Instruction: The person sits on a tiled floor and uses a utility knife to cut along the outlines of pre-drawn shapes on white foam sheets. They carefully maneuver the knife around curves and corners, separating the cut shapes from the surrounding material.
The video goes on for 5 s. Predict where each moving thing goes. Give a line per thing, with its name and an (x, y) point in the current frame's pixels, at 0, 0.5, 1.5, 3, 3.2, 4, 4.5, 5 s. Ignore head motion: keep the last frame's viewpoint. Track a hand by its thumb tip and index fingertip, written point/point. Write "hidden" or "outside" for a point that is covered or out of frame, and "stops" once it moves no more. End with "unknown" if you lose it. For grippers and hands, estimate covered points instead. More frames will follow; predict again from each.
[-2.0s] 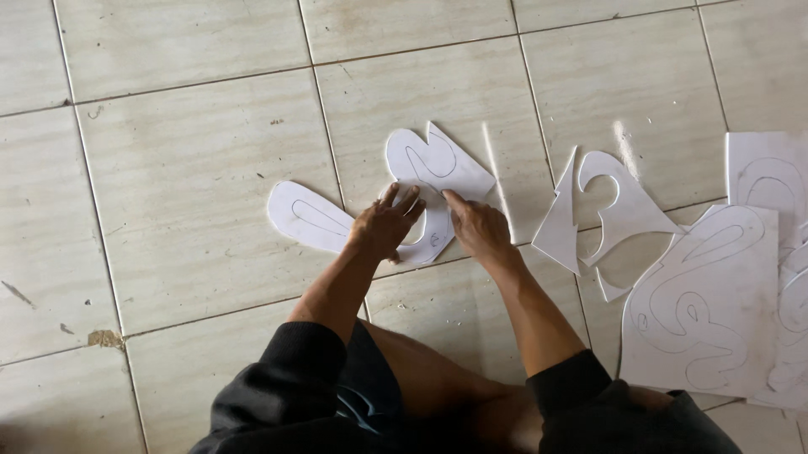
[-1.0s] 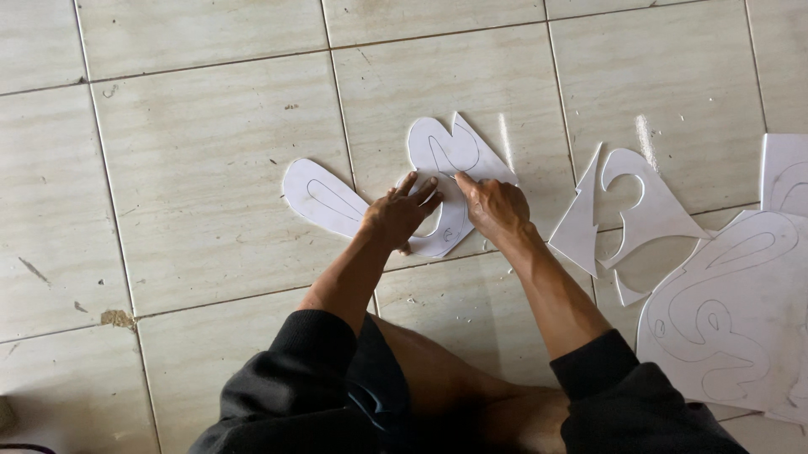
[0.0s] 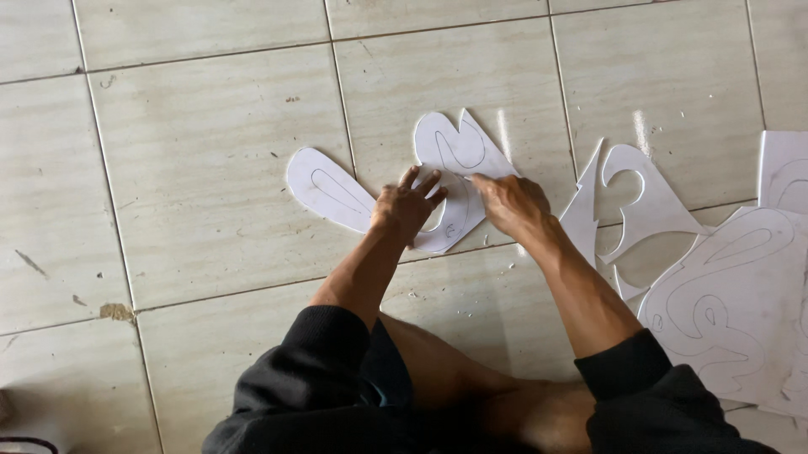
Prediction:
white foam piece with a long rounded lobe and drawn curves: (446, 175) (449, 173) (450, 173) (457, 167) stops
utility knife: (467, 178) (465, 173) (465, 173) (488, 187) (491, 195) (499, 197) (504, 190) (507, 194)
left hand: (403, 249)/(442, 194) (400, 249)/(445, 194) (401, 245)/(445, 193) (429, 246)/(454, 186) (430, 248)/(454, 187) (452, 245)/(457, 183) (473, 244)/(467, 182) (467, 238)/(464, 179)
right hand: (491, 194)/(473, 187) (480, 190)/(466, 178) (488, 191)/(472, 184) (505, 212)/(493, 204) (506, 219)/(494, 213) (511, 221)/(502, 216) (512, 217)/(502, 211) (522, 217)/(510, 211)

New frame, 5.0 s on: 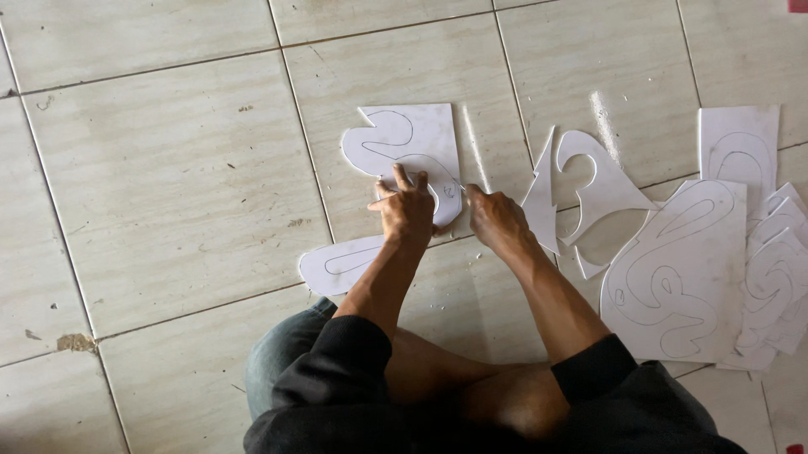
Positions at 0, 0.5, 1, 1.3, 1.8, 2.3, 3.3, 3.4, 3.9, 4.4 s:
white foam piece with a long rounded lobe and drawn curves: (417, 161) (419, 162) (414, 170) (411, 172) (413, 168) (428, 185) (439, 175) (441, 173) (441, 177) (428, 220)
utility knife: (465, 188) (466, 196) (474, 189) (472, 199) (473, 221) (484, 214) (515, 191) (519, 191) (534, 191) (488, 187)
left hand: (430, 235)/(421, 178) (432, 234)/(424, 176) (442, 237)/(433, 180) (432, 214)/(431, 180) (439, 221)/(429, 176) (437, 257)/(442, 208) (410, 154)/(382, 130) (413, 153)/(386, 127) (410, 152)/(382, 122) (421, 195)/(423, 168)
right hand: (481, 209)/(469, 205) (476, 215)/(469, 211) (484, 207)/(475, 205) (478, 221)/(476, 211) (483, 247)/(478, 234) (461, 228)/(470, 225) (477, 207)/(487, 216) (483, 204)/(489, 218) (522, 200)/(507, 191) (492, 203)/(488, 192)

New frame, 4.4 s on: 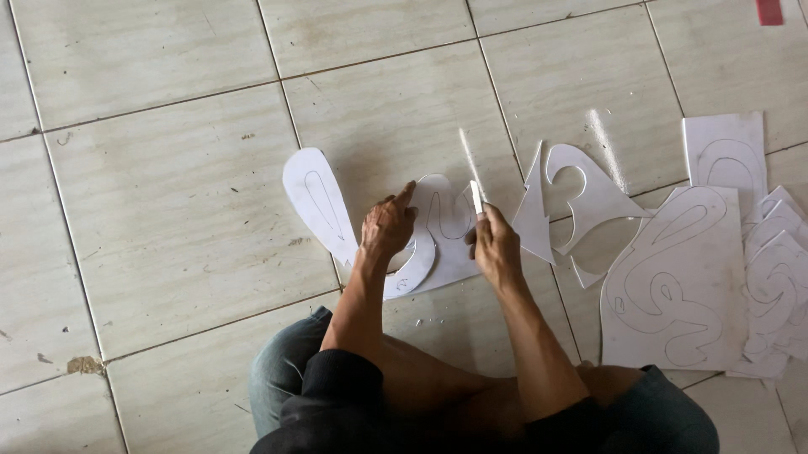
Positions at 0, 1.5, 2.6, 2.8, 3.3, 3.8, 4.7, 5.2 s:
utility knife: (477, 201) (419, 202) (419, 207) (419, 208) (422, 214) (429, 222) (440, 229) (418, 204)
left hand: (413, 211)/(415, 185) (405, 264)/(407, 213) (392, 261)/(405, 215) (392, 261)/(405, 214) (390, 257)/(405, 215) (391, 254)/(406, 214) stops
right hand: (482, 216)/(478, 205) (431, 225)/(425, 206) (440, 231)/(428, 222) (439, 235)/(428, 224) (446, 238)/(434, 229) (452, 241)/(438, 229) (457, 249)/(446, 243) (429, 223)/(423, 210)

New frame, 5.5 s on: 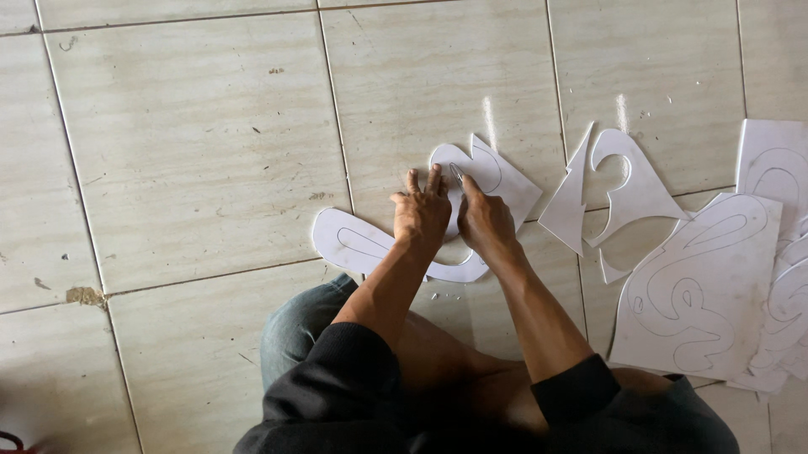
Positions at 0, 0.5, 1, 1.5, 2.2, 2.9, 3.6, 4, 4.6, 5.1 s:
white foam piece with a long rounded lobe and drawn curves: (454, 217) (457, 216) (464, 211) (442, 208) (440, 204) (441, 208) (457, 204) stops
utility knife: (460, 175) (459, 181) (476, 206) (480, 174) (476, 171) (474, 180) (476, 165) (475, 172) (475, 187) (476, 200)
left hand: (423, 218)/(442, 184) (418, 219)/(440, 181) (421, 219)/(441, 183) (404, 197)/(440, 186) (402, 196)/(439, 184) (406, 199)/(440, 184) (411, 221)/(448, 183) (422, 222)/(448, 185) (424, 220)/(448, 182) (444, 222)/(455, 173)
right hand: (466, 200)/(461, 184) (470, 205)/(461, 199) (494, 228)/(480, 215) (495, 193)/(482, 179) (495, 190)/(480, 177) (487, 198)/(479, 192) (488, 185)/(478, 184) (486, 196)/(479, 192) (487, 209)/(481, 206) (489, 226)/(482, 210)

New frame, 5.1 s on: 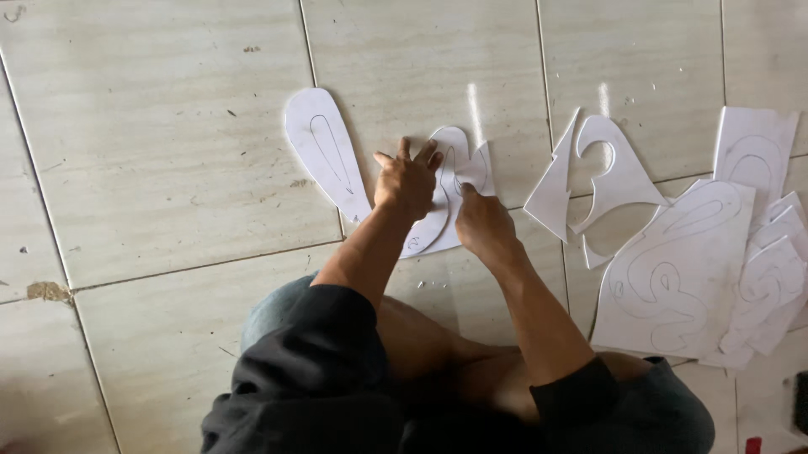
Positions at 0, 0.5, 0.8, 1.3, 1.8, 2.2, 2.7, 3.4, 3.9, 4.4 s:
utility knife: (461, 185) (459, 185) (460, 184) (459, 192) (474, 167) (462, 159) (462, 161) (460, 192) (472, 161) (468, 162)
left hand: (429, 208)/(439, 158) (424, 202)/(435, 159) (425, 201)/(434, 158) (424, 200)/(434, 159) (427, 204)/(436, 160) (426, 204)/(435, 159) (425, 207)/(435, 161) (424, 201)/(435, 158) (413, 189)/(435, 166) (406, 179)/(434, 167)
right hand: (474, 212)/(467, 196) (465, 203)/(463, 197) (466, 199)/(462, 200) (468, 216)/(465, 206) (473, 185)/(466, 176) (468, 177)/(464, 167) (469, 183)/(464, 175) (466, 210)/(461, 212) (482, 178)/(472, 163) (482, 177)/(470, 169)

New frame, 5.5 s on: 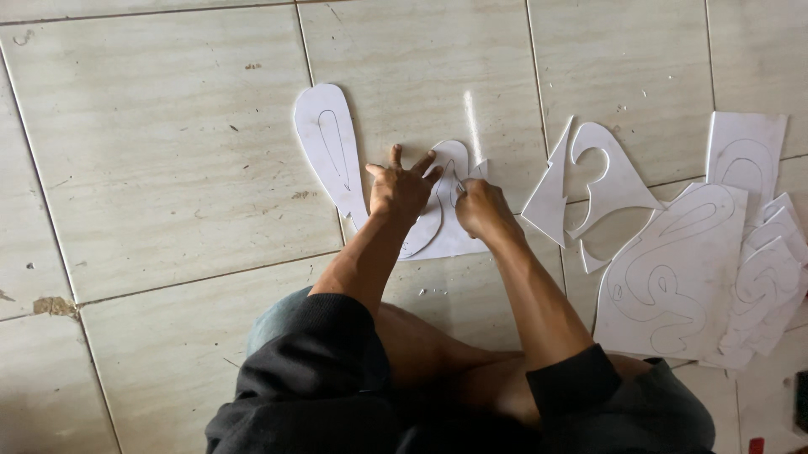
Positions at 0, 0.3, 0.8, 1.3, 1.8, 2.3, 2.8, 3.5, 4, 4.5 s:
white foam piece with a long rounded lobe and drawn curves: (433, 204) (431, 203) (421, 177) (410, 174) stops
utility knife: (460, 188) (461, 199) (472, 196) (441, 179) (437, 175) (433, 176) (433, 180) (439, 186) (442, 196) (453, 223)
left hand: (410, 203)/(436, 174) (411, 205)/(433, 172) (405, 174)/(428, 154) (408, 220)/(406, 156) (406, 221)/(406, 155) (402, 217)/(405, 157) (401, 216)/(404, 157) (400, 219)/(405, 158) stops
right hand: (466, 194)/(461, 202) (461, 209)/(453, 219) (475, 210)/(471, 198) (444, 193)/(436, 182) (438, 188)/(434, 181) (434, 190)/(429, 195) (436, 191)/(432, 203) (451, 204)/(444, 198) (462, 219)/(452, 209) (474, 248)/(463, 241)

